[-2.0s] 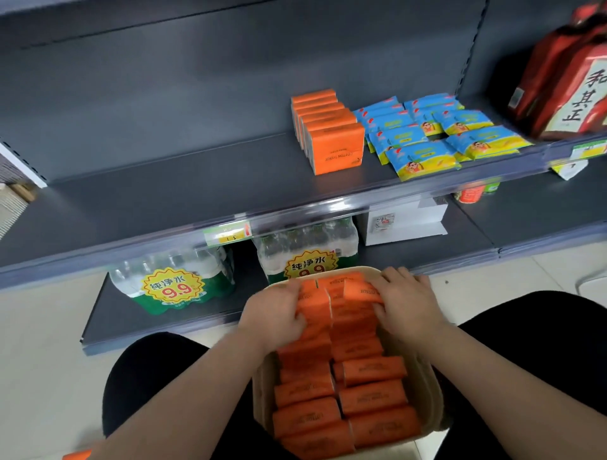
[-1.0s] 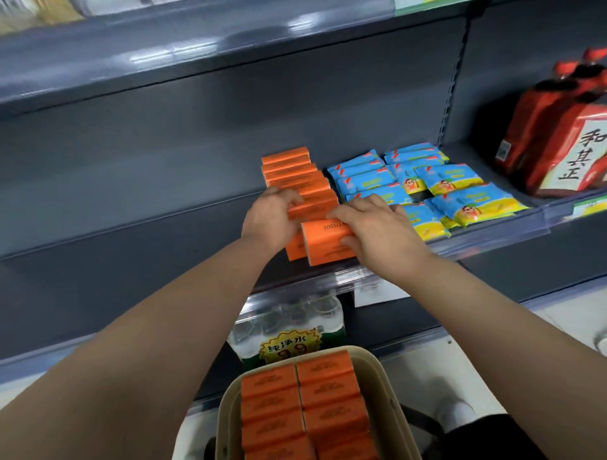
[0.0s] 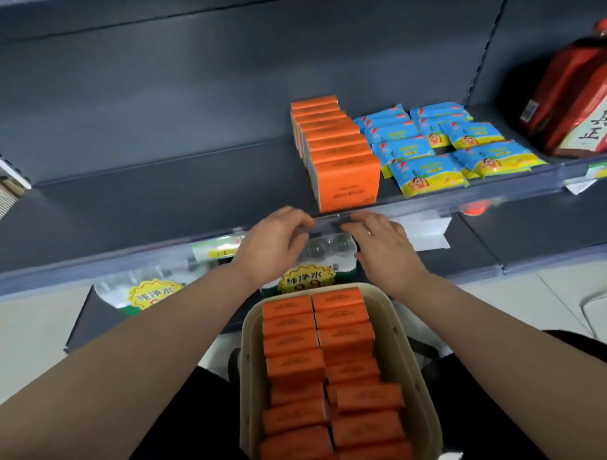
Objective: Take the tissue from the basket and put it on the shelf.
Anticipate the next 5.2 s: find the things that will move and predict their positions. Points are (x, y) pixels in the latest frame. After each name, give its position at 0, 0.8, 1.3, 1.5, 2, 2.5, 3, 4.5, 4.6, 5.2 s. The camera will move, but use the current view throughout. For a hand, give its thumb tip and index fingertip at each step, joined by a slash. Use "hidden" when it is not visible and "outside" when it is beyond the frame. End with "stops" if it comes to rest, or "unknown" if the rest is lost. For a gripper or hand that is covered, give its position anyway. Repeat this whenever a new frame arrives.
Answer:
orange tissue pack: (295, 365) (307, 365) (313, 371) (302, 349) (277, 269) (261, 183) (269, 138) (269, 112) stops
orange tissue pack: (346, 339) (341, 346) (356, 339) (356, 329) (354, 275) (334, 130) (319, 109) (280, 151) (279, 150) (279, 144)
left hand: (305, 232)/(312, 222) (302, 357)/(300, 343) (292, 364)/(297, 352) (279, 357)/(284, 329) (260, 282)/(253, 258) (239, 178)/(237, 162) (252, 131)/(253, 118) (247, 130)/(247, 117) (246, 130)/(245, 115) (256, 133)/(253, 119)
right hand: (365, 258)/(347, 226) (353, 344)/(347, 326) (365, 342)/(357, 322) (367, 335)/(362, 312) (373, 287)/(361, 258) (364, 123)/(348, 94) (341, 87)/(325, 62) (289, 107)/(279, 92) (309, 104)/(303, 95) (301, 125)/(302, 113)

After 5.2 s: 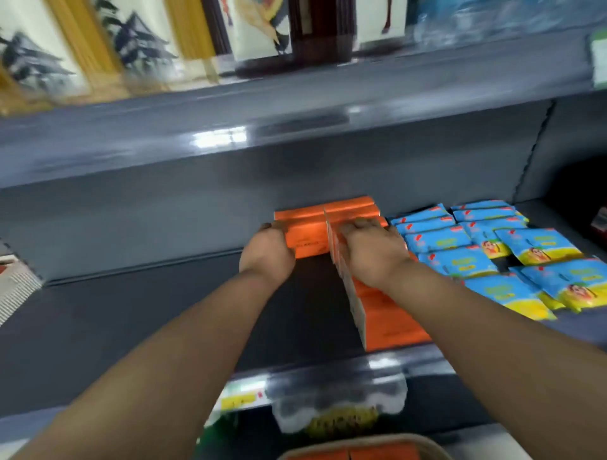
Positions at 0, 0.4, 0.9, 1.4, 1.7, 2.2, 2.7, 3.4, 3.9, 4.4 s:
orange tissue pack: (306, 238) (300, 226) stops
orange tissue pack: outside outside outside outside outside outside (286, 335) (311, 246) (301, 250) (299, 233)
orange tissue pack: outside outside outside outside outside outside (385, 291) (363, 232) (339, 223) (300, 259)
left hand: (286, 247)/(283, 230) (319, 427)/(319, 400) outside outside outside outside (263, 334)/(260, 309) (289, 244)/(296, 227) (266, 244)/(268, 215) (277, 266)/(275, 254)
right hand: (340, 244)/(340, 228) (385, 458)/(374, 424) outside outside outside outside (424, 309)/(421, 267) (391, 228)/(381, 198) (363, 221)/(351, 189) (316, 251)/(297, 228)

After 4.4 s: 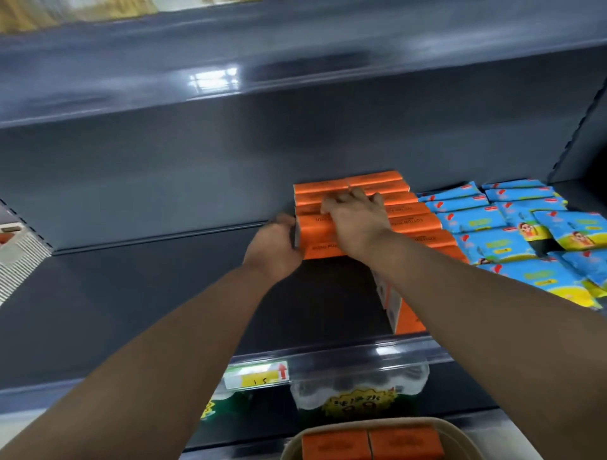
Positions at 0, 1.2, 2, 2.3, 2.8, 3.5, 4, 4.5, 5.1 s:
orange tissue pack: outside outside outside outside (359, 456) (337, 266) (348, 253) (331, 236) (331, 236)
orange tissue pack: (405, 443) (405, 443) outside outside (420, 417) (404, 232) (400, 224) (316, 235) (333, 268)
left hand: (300, 242)/(298, 230) (337, 374)/(340, 341) outside outside outside/(328, 439) (302, 267)/(306, 245) (316, 249)/(323, 220) (244, 242)/(249, 210) (329, 291)/(309, 250)
right hand: (343, 228)/(322, 203) (398, 387)/(389, 355) (420, 458)/(406, 426) outside/(434, 456) outside/(453, 422) (468, 233)/(444, 200) (456, 229)/(431, 186) (349, 236)/(330, 201) (371, 257)/(358, 213)

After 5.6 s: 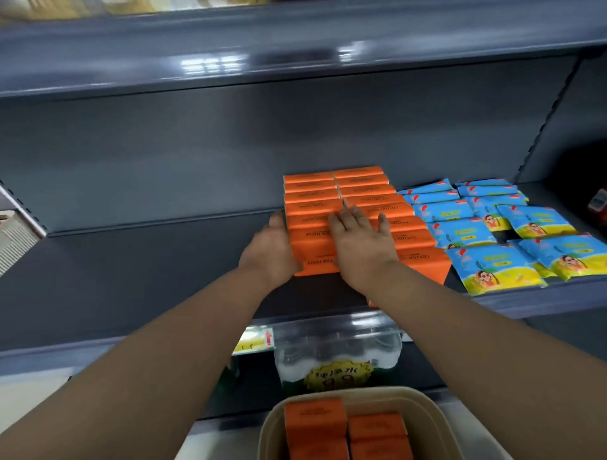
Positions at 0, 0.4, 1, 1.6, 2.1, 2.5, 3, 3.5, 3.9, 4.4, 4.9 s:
orange tissue pack: (314, 251) (321, 238) stops
orange tissue pack: outside outside outside outside (331, 401) (337, 271) (331, 264) (323, 250) stops
orange tissue pack: outside outside outside outside (407, 404) (417, 327) (354, 312) (318, 289) (326, 288) (332, 286) (332, 286)
left hand: (303, 264)/(287, 227) (327, 372)/(323, 333) outside outside (310, 407)/(312, 371) (313, 267)/(316, 238) (299, 258)/(308, 228) (297, 290)/(296, 261) (301, 287)/(298, 254) outside/(332, 444) outside
right hand: (346, 253)/(332, 206) (388, 404)/(376, 369) outside outside (437, 431)/(419, 381) (461, 342)/(436, 294) (390, 319)/(365, 282) (342, 270)/(317, 248) (357, 281)/(334, 244) outside/(374, 442) outside

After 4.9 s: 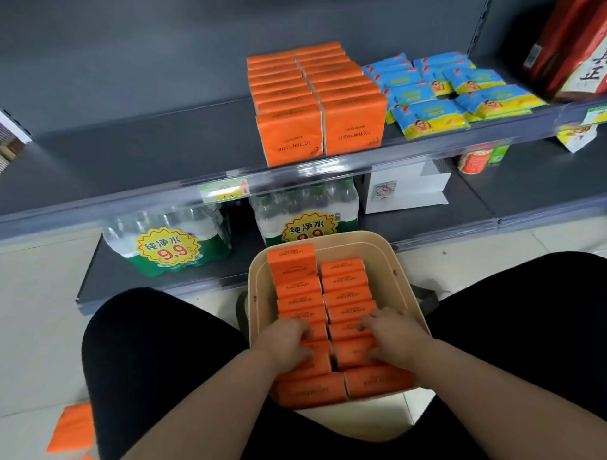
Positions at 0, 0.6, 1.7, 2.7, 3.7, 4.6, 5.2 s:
orange tissue pack: (311, 360) (314, 355) (272, 197) (225, 76) (223, 66) stops
orange tissue pack: (357, 353) (351, 333) (329, 183) (280, 54) (198, 66) (233, 97) (230, 91)
left hand: (313, 351)/(309, 337) (306, 342)/(302, 330) (256, 201)/(253, 174) (203, 73)/(205, 59) (159, 61)/(157, 32) (202, 88)/(191, 72) (234, 124)/(233, 100)
right hand: (363, 348)/(356, 323) (367, 325)/(358, 309) (349, 187)/(338, 154) (298, 35)/(279, 8) (206, 50)/(188, 28) (253, 63)/(247, 56) (288, 143)/(281, 127)

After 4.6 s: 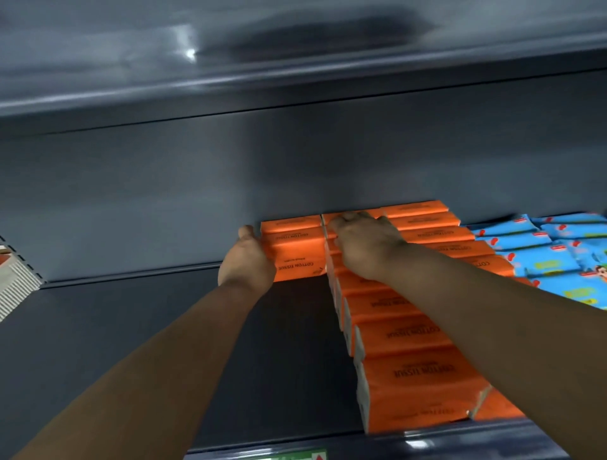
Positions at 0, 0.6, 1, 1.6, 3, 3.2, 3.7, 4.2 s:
orange tissue pack: outside outside outside outside (307, 418) (299, 327) (315, 276) (297, 303)
orange tissue pack: outside outside outside outside (430, 280) (409, 257) (391, 256) (262, 257)
left hand: (263, 256)/(251, 234) (344, 446)/(344, 389) outside outside (273, 357)/(261, 319) (258, 297)/(257, 270) (279, 259)/(289, 234) (200, 270)/(210, 228)
right hand: (340, 237)/(328, 223) outside/(434, 438) outside outside (518, 312)/(487, 247) (478, 265)/(438, 216) (434, 248)/(396, 206) (289, 253)/(266, 217)

